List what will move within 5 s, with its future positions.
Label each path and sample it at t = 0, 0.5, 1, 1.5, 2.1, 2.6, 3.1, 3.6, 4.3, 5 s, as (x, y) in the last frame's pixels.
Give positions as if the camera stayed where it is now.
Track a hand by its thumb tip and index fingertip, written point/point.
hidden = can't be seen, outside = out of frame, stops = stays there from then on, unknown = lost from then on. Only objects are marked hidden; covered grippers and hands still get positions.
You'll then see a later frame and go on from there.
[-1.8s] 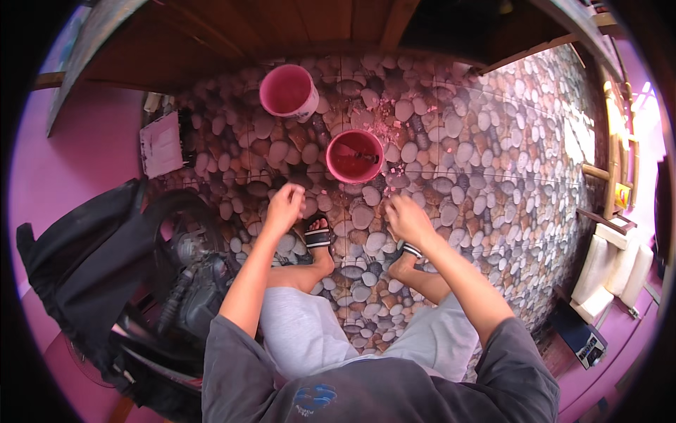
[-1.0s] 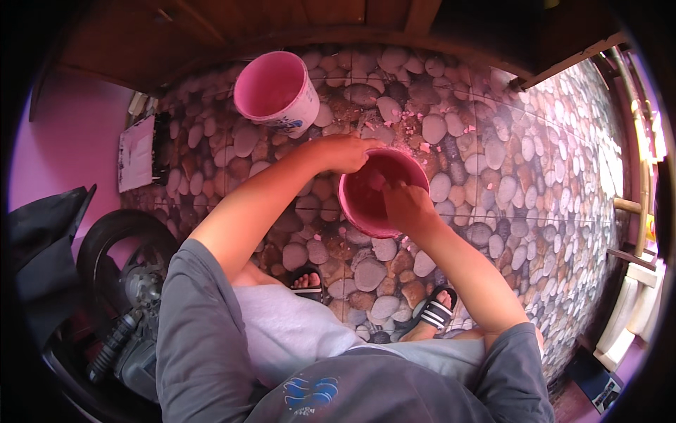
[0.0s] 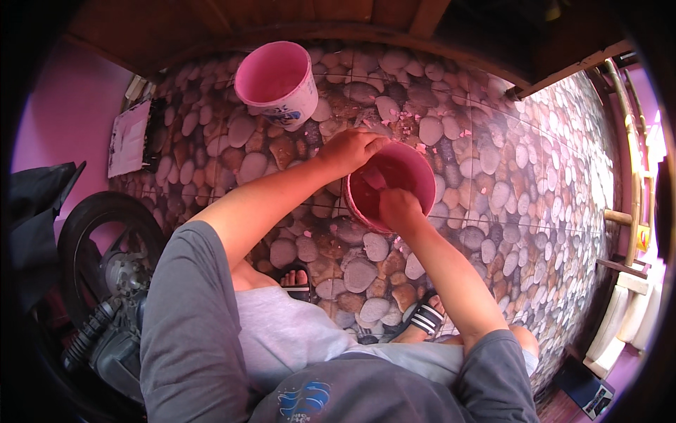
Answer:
red-and-white paint bucket with pink inside: (389, 187) (390, 185) (389, 188) (390, 186) (388, 188) (390, 188) (390, 188) (390, 188) (391, 187) (410, 188)
paint scraper with dark handle: (380, 184) (383, 182) (381, 189) (384, 182) (380, 188) (384, 190) (381, 188) (381, 190) (401, 175) (391, 192)
right hand: (387, 203)/(385, 201) (393, 189)/(392, 194) (392, 203)/(391, 201) (398, 195)/(391, 189) (390, 202)/(388, 203) (388, 191)/(394, 193) (399, 192)/(390, 188) (399, 196)/(397, 195) (410, 196)/(411, 197) (400, 204)/(405, 196)

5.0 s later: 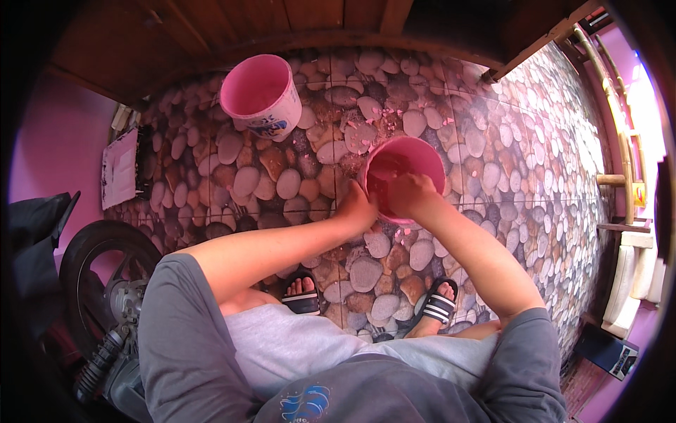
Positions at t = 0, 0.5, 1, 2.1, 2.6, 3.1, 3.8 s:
paint scraper with dark handle: (384, 187) (399, 186) (400, 186) (404, 178) (390, 172) hidden hidden
left hand: (373, 181)/(361, 178) (379, 185)/(369, 181) (378, 188)/(371, 171) (381, 184)/(372, 170) (367, 158)/(363, 144) stops
right hand: (395, 196)/(398, 189) (403, 207)/(404, 210) (400, 212)/(401, 214) (410, 193)/(410, 194) (397, 185)/(397, 187) (395, 191)/(395, 193) (390, 191)/(390, 189)

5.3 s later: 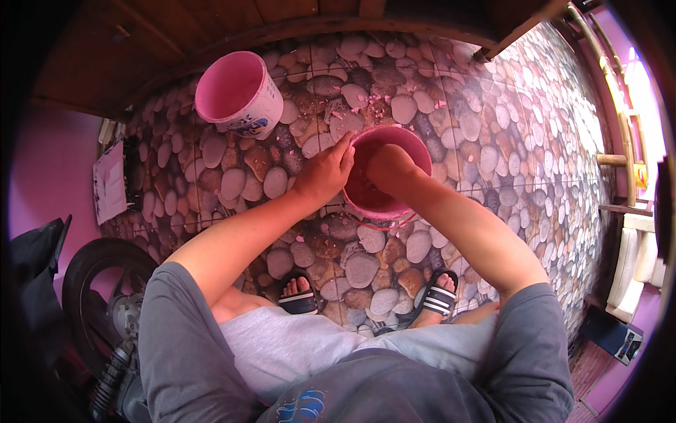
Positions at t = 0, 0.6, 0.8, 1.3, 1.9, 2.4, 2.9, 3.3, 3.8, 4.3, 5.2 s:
red-and-white paint bucket with pink inside: (386, 173) (386, 175) (386, 174) (384, 174) (384, 173) (379, 166) (383, 170) (382, 170) (364, 145) (355, 137) (336, 143)
paint scraper with dark handle: hidden (380, 184) (371, 171) (365, 169) (362, 169) (358, 164) (362, 157) (360, 161) (384, 144) (385, 164) (390, 87)
left hand: (353, 152)/(351, 133) (353, 151)/(351, 132) (352, 151)/(352, 132) (350, 151)/(349, 134) (349, 149)/(350, 130) (344, 147)/(343, 127) (348, 150)/(345, 131) (345, 152)/(344, 130) (333, 137)/(336, 104) (335, 163)/(347, 130) (309, 167)/(312, 153)
right hand: (382, 177)/(383, 177) (386, 184)/(388, 181) (386, 180)/(373, 175) (372, 185)/(373, 190) (373, 176)/(369, 183) (363, 170)/(365, 186) (366, 163)/(367, 178) (359, 163)/(374, 180) (415, 157)/(404, 142) (411, 169)/(409, 157) (374, 108)/(381, 109)

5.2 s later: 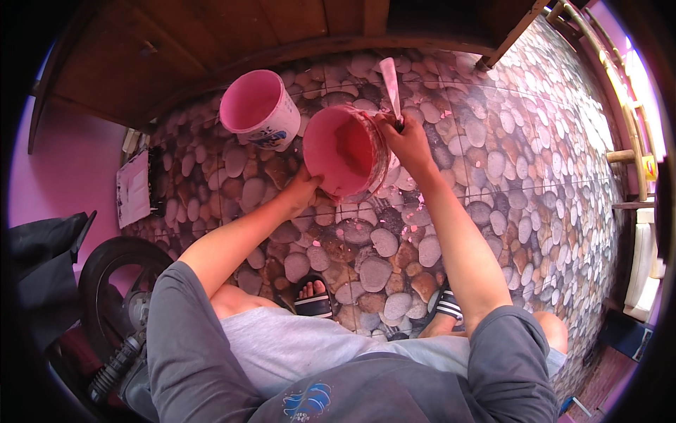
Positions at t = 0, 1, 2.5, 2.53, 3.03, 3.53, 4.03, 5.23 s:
red-and-white paint bucket with pink inside: (349, 151) (364, 169) (360, 157) (363, 157) (360, 152) (371, 155) (369, 148) (370, 135)
paint scraper with dark handle: (394, 97) (397, 98) (403, 102) (385, 118) (386, 110) (456, 42) (406, 87) (417, 100)
left hand: (324, 174)/(327, 162) (331, 144)/(330, 157) (342, 145)/(330, 157) (344, 144)/(333, 155) (337, 139)/(324, 149) (341, 148)/(329, 159) (348, 140)/(337, 155) (368, 159)/(362, 156)
right hand: (380, 117)/(388, 119) (389, 77)/(385, 92) (398, 67)/(395, 92) (381, 90)/(381, 108) (371, 97)/(370, 113) (405, 21)/(404, 56) (382, 82)/(381, 103) (390, 103)/(395, 120)

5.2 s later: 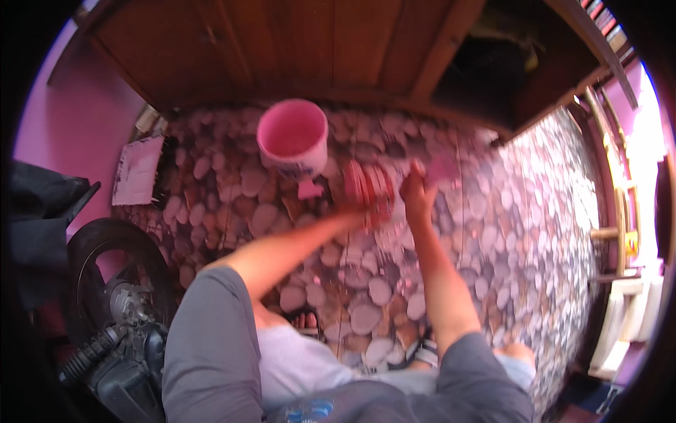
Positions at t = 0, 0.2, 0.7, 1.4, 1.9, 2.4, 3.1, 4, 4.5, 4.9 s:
red-and-white paint bucket with pink inside: (380, 194) (378, 195) (376, 201) (375, 225) (376, 223) (383, 215) (385, 209) (383, 200) (376, 212) (379, 207)
paint scraper with dark handle: (434, 176) (493, 148) (428, 154) (489, 176) (488, 181) (420, 179) (427, 161) (435, 168) (415, 182) (434, 163)
left hand: (375, 216)/(368, 211) (362, 206)/(357, 200) (367, 192)/(363, 195) (352, 195)/(347, 211) (355, 188)/(348, 203) (353, 202)/(351, 209) (359, 189)/(355, 204) (362, 195)/(355, 203) stops
right hand: (410, 173)/(411, 188) (471, 121)/(455, 140) (411, 145)/(405, 166) (452, 144)/(441, 175) (440, 154)/(427, 171) (400, 168)/(397, 183) (404, 160)/(403, 175) (416, 158)/(411, 173) (414, 165)/(407, 180) (414, 149)/(410, 163)

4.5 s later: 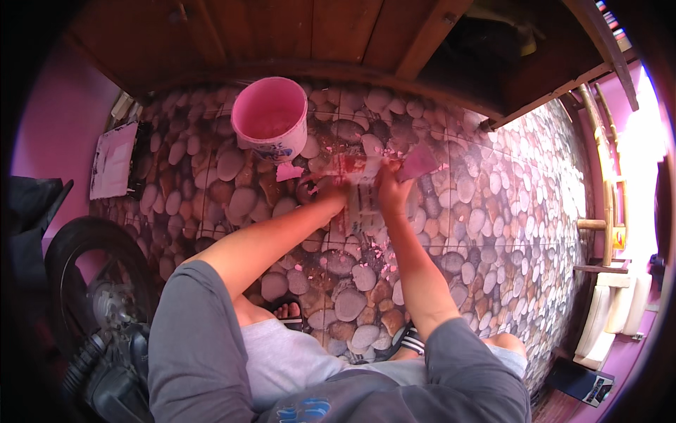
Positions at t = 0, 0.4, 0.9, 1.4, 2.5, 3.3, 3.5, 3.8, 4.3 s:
red-and-white paint bucket with pink inside: (368, 196) (371, 190) (364, 187) (377, 200) (374, 191) (377, 194) (379, 188) (377, 196) (375, 192)
paint scraper with dark handle: (411, 167) (432, 147) (417, 156) (506, 151) (417, 157) (420, 150) (423, 146) (465, 179) (464, 146)
left hand: (352, 179)/(341, 185) (353, 177)/(341, 185) (341, 178)/(337, 183) (353, 184)/(346, 192) (357, 188)/(342, 193) (356, 186)/(354, 194) (358, 191)/(352, 193) (357, 180)/(352, 184) (363, 187)/(338, 185)
right hand: (411, 149)/(403, 164) (412, 132)/(407, 146) (396, 146)/(394, 163) (470, 114)/(456, 142) (395, 149)/(392, 166) (398, 142)/(394, 158) (408, 137)/(403, 156) (438, 143)/(424, 156) (441, 127)/(432, 149)

